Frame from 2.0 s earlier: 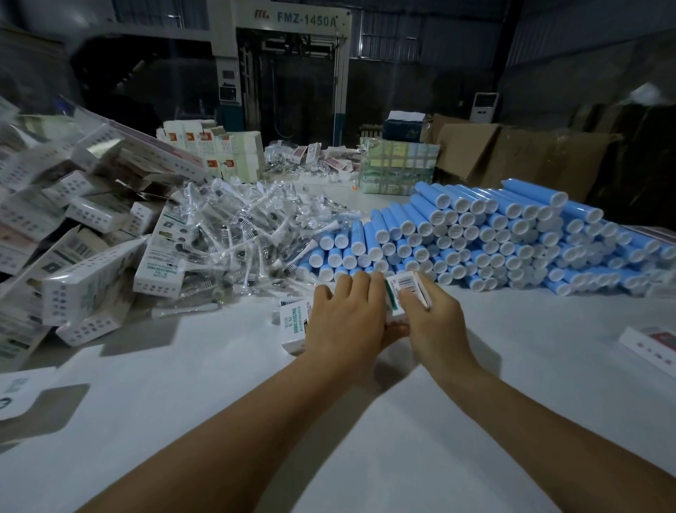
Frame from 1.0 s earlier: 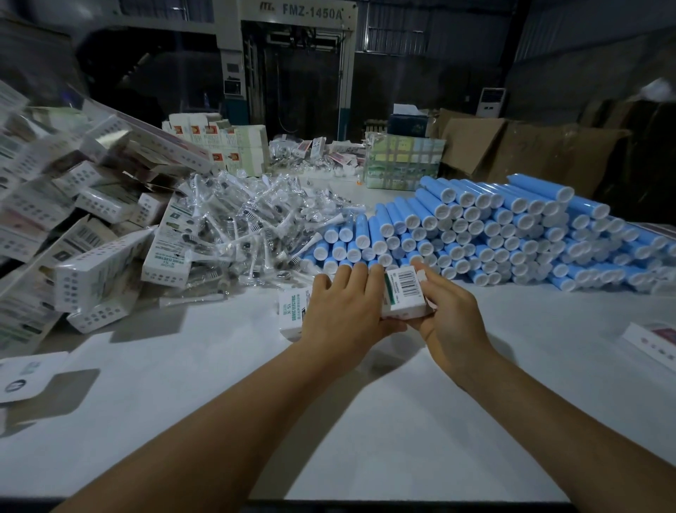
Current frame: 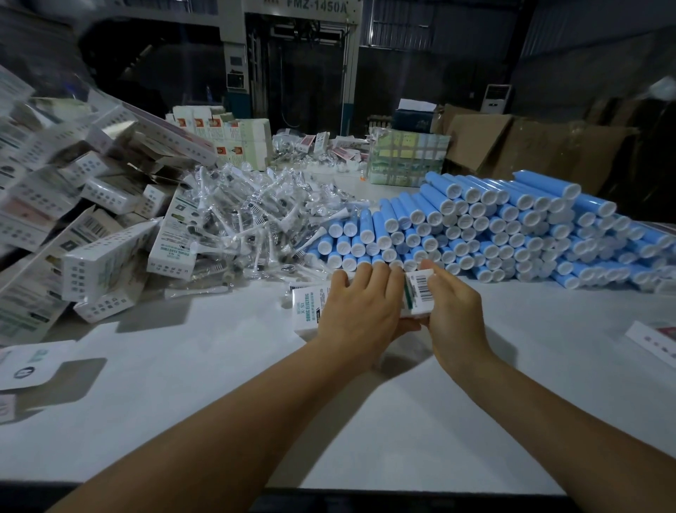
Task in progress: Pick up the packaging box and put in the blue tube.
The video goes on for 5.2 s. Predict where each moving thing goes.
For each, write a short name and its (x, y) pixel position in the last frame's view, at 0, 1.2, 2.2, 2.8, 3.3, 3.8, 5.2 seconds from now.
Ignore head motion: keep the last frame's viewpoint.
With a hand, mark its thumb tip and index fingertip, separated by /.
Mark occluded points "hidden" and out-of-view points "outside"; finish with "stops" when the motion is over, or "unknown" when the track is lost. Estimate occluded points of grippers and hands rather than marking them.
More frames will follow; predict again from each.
white and pink toothbrush box: (363, 301) (351, 294) (358, 259) (345, 277) (536, 280) outside hidden
left hand: (421, 315)/(387, 265) (402, 297)/(366, 254) (403, 252)/(368, 240) (315, 232)/(349, 255) (380, 279)/(387, 283) (385, 284)/(387, 286) unknown
right hand: (430, 276)/(418, 258) (411, 279)/(420, 283) (409, 269)/(422, 235) (356, 297)/(364, 262) (576, 293)/(572, 262) outside unknown

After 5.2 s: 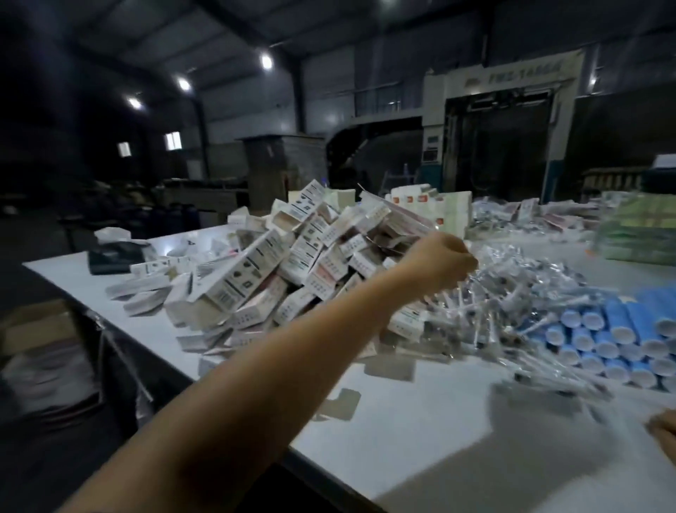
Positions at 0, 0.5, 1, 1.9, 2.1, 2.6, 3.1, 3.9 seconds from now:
white and pink toothbrush box: (239, 277) hidden hidden (591, 370) (592, 373) (595, 393) (607, 421) (622, 421)

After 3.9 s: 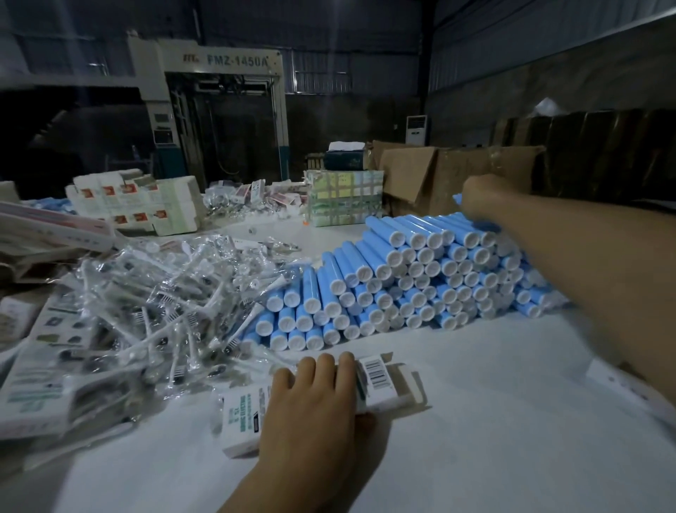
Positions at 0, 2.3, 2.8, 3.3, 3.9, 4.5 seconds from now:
white and pink toothbrush box: (315, 404) hidden (298, 406) (313, 398) (283, 382) (297, 396)
right hand: (472, 207)/(476, 202) (205, 410)/(183, 407) (437, 296)/(447, 298) (391, 313)/(376, 339) (372, 350)/(364, 326) (377, 359)/(379, 306)

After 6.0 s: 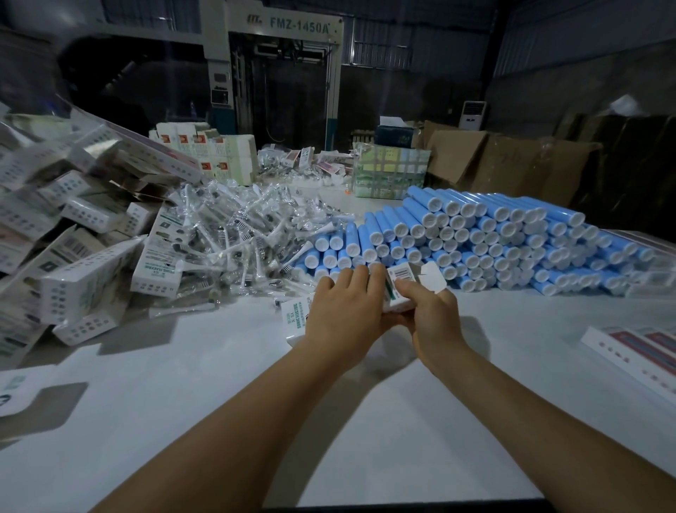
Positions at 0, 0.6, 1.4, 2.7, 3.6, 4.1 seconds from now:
white and pink toothbrush box: (352, 304) (350, 308) (344, 304) (326, 265) (608, 327) (661, 383)
left hand: (403, 308)/(369, 265) (406, 317)/(373, 264) (390, 317)/(362, 265) (325, 210)/(323, 220) (386, 331)/(394, 338) (388, 341)/(397, 338)
right hand: (394, 285)/(388, 279) (408, 285)/(392, 284) (402, 281)/(385, 276) (397, 271)/(393, 256) (616, 352)/(617, 313) (665, 383)/(663, 357)

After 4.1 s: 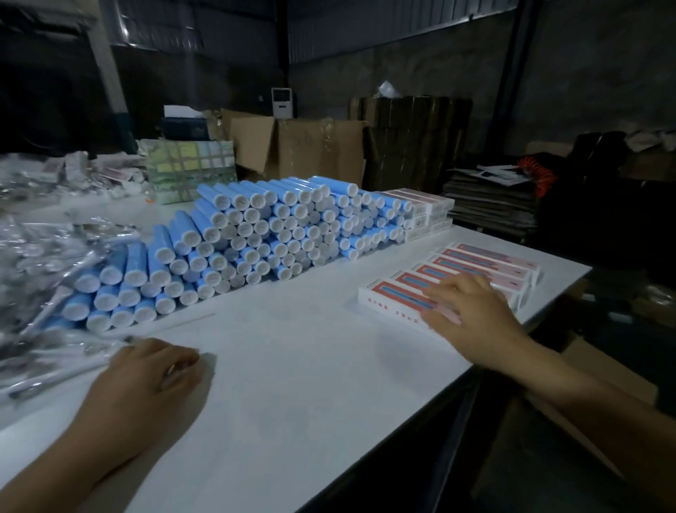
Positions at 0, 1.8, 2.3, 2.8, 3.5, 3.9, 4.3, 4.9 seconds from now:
white and pink toothbrush box: (414, 311) hidden hidden (387, 315) stops
white and pink toothbrush box: hidden hidden hidden (24, 361) (99, 397) (98, 395) (105, 388) (110, 384)
blue tube with white cap: (212, 196) (212, 196) (212, 196) (212, 196) (212, 196) (209, 195) (206, 195) (223, 221)

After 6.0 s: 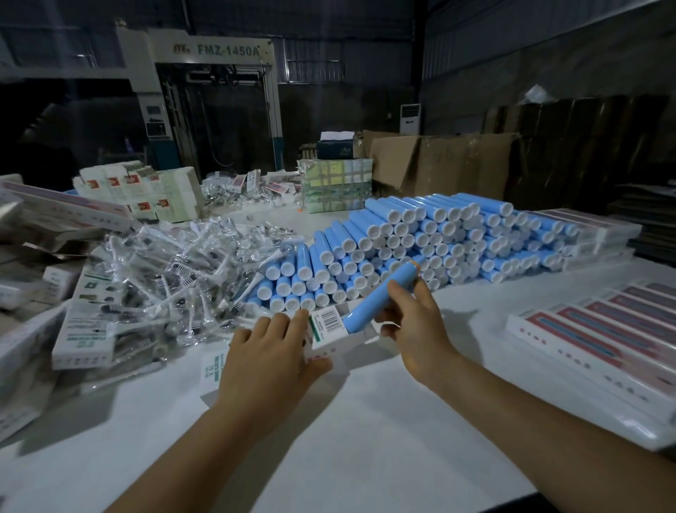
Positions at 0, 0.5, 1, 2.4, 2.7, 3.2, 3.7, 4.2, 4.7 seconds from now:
white and pink toothbrush box: (285, 349) (281, 353) (282, 355) (282, 363) (275, 353) (281, 353) (271, 350) (265, 352) (276, 354)
blue tube with white cap: (380, 297) (359, 308) hidden hidden hidden hidden hidden hidden hidden
plastic-wrapped toothbrush head: hidden hidden hidden (241, 239) (383, 286) (353, 309) hidden hidden hidden
left hand: (330, 358)/(304, 306) (330, 351)/(304, 297) (333, 356)/(308, 302) (323, 360)/(300, 324) (324, 345)/(297, 297) (330, 350)/(302, 299) (318, 341)/(288, 294) (314, 338)/(282, 292) (325, 345)/(299, 299)
right hand: (383, 285)/(386, 274) (375, 293)/(370, 294) (389, 282)/(373, 300) (244, 244)/(232, 204) (388, 271)/(388, 266) (346, 294)/(351, 300) (331, 306)/(332, 319) (326, 317)/(322, 301) (326, 316)/(331, 297)

